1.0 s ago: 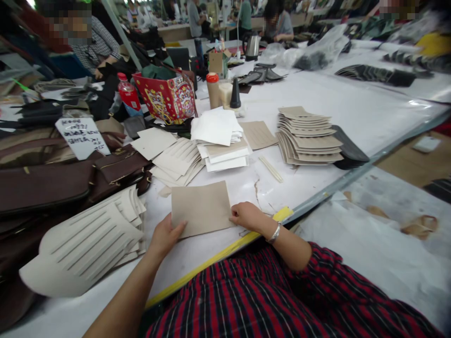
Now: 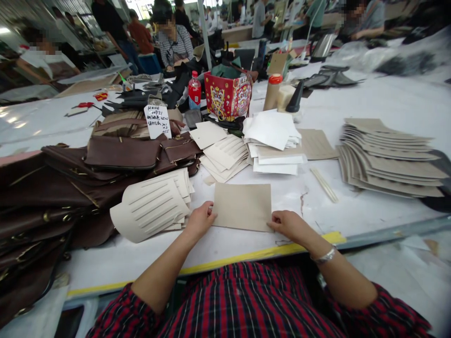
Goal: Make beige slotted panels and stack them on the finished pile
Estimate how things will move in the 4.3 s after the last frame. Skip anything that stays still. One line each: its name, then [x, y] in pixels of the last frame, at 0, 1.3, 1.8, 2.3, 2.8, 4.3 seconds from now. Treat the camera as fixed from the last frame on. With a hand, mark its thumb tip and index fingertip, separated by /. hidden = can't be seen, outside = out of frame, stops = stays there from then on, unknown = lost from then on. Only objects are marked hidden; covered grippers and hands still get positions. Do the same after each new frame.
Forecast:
left hand: [215, 214]/[215, 207] [218, 211]/[214, 213] [218, 209]/[213, 212] [218, 211]/[212, 214] [218, 213]/[215, 214] [274, 228]/[271, 228]
right hand: [270, 223]/[276, 227] [271, 223]/[276, 227] [271, 223]/[276, 227] [270, 223]/[276, 227] [271, 223]/[275, 226] [271, 209]/[272, 208]

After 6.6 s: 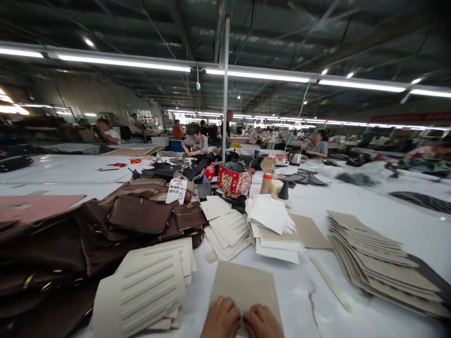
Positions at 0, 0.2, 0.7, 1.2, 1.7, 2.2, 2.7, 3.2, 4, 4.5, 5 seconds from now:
beige rectangular panel: [244, 296] [245, 286] [245, 291] [247, 298] [247, 306] [249, 310] [249, 311] [250, 312] [242, 312] [247, 298] [251, 304]
flat cream creasing stick: [330, 283] [330, 283] [330, 283] [330, 283] [330, 283] [330, 283] [330, 283] [330, 283] [330, 283] [329, 276] [304, 279]
left hand: [232, 315]/[232, 316] [237, 319]/[235, 317] [240, 327]/[244, 322] [244, 328]/[238, 307] [243, 305]/[238, 299] [241, 293]/[236, 290] [248, 290]/[251, 282] [238, 290]/[238, 277] outside/[227, 332] [253, 320]/[253, 290] [258, 331]/[255, 293]
right hand: [250, 318]/[245, 319] [256, 324]/[252, 322] [262, 333]/[252, 324] [256, 332]/[257, 315] [258, 310]/[259, 306] [262, 302]/[263, 299] [254, 291]/[249, 282] [286, 320]/[273, 302] [255, 324]/[254, 297] [334, 277]/[329, 277] [301, 266]/[297, 277]

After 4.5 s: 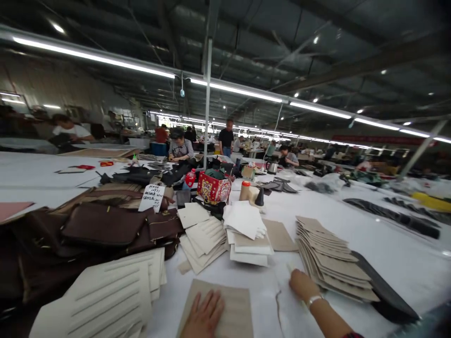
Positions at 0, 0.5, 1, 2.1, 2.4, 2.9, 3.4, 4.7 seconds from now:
beige rectangular panel: [220, 314] [223, 319] [221, 318] [220, 321] [220, 320] outside outside outside
flat cream creasing stick: [296, 282] [272, 286] [253, 272] [218, 333] [240, 330] [278, 326] [228, 289] [230, 300]
left hand: [223, 337]/[226, 304] outside/[228, 307] outside/[228, 307] [191, 321]/[200, 301] [225, 324]/[226, 301] outside outside/[203, 322] outside/[212, 319]
right hand: [300, 282]/[296, 282] [270, 273]/[267, 285] [247, 273]/[251, 283] [205, 333]/outside unknown

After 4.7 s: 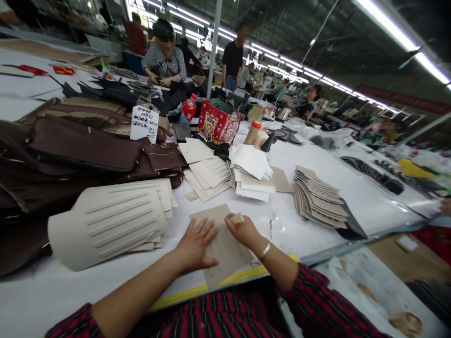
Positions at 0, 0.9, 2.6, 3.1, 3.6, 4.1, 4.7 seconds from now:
flat cream creasing stick: [236, 220] [236, 235] [212, 232] [215, 241] [217, 273] [237, 214] [227, 209]
left hand: [215, 264]/[219, 230] [216, 266]/[213, 225] [202, 260]/[202, 222] [193, 242]/[201, 223] [189, 236]/[201, 222] [232, 279]/[240, 257] [231, 275]/[239, 254]
right hand: [229, 221]/[228, 223] [226, 235]/[228, 238] [207, 227]/[210, 230] [207, 245]/[209, 250] [206, 269]/[208, 276] [228, 217]/[226, 215] [222, 221]/[218, 221]

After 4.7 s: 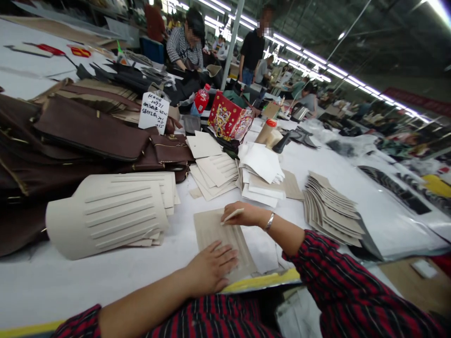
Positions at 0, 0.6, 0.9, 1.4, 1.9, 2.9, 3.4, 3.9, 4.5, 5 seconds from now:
beige rectangular panel: [224, 245] [227, 242] [238, 228] [322, 181] [300, 186] stops
flat cream creasing stick: [233, 215] [263, 249] [276, 255] [356, 202] [295, 217] [302, 224] [307, 228] stops
cream slotted panel: [217, 170] [217, 170] [217, 170] [217, 170] [223, 166] [228, 251] stops
beige panel with white adhesive back: [261, 161] [261, 161] [261, 161] [261, 161] [261, 161] [261, 158] [262, 194] [250, 222] [249, 223] [219, 214]
white backing paper: hidden hidden hidden hidden hidden hidden hidden [301, 230] [308, 240] [324, 247]
left hand: [229, 285]/[240, 262] [215, 224]/[212, 206] unknown
right hand: [225, 224]/[221, 224] [258, 261]/[255, 263] [266, 266]/[270, 265] [343, 200]/[341, 205] [294, 226]/[293, 223] [268, 175]/[264, 172] [251, 195]/[249, 201] [247, 212]/[243, 216] [248, 219]/[245, 221] [312, 249]/[305, 251]

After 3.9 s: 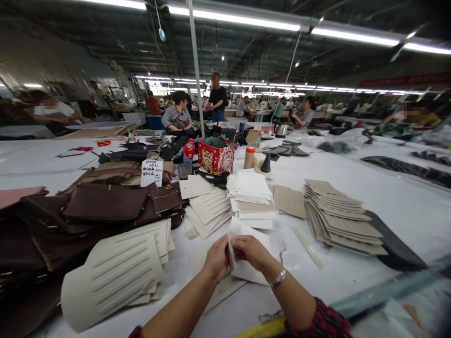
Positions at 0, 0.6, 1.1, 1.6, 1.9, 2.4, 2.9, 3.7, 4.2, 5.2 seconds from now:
beige panel with white adhesive back: [248, 252] [246, 254] [220, 251] [239, 264] [236, 269] [244, 265] [234, 254] [219, 259] [217, 263] [224, 264]
white backing paper: [251, 253] [253, 262] [297, 265] outside outside stops
left hand: [231, 234]/[235, 238] [232, 241]/[237, 245] [214, 245]/[215, 242] [223, 254]/[224, 249] [220, 262]/[223, 253] [201, 264]/[210, 253] [210, 262]/[210, 260] [209, 275]/[206, 265] [209, 279]/[203, 270] [200, 294]/[200, 277]
right hand: [231, 243]/[231, 247] [232, 250]/[232, 253] [312, 270]/[306, 275] [387, 312]/[383, 301] [218, 314]/[227, 267] [258, 261]/[251, 247] [257, 262]/[255, 256] [252, 271]/[260, 277] [255, 279]/[260, 279] [254, 280]/[261, 283]

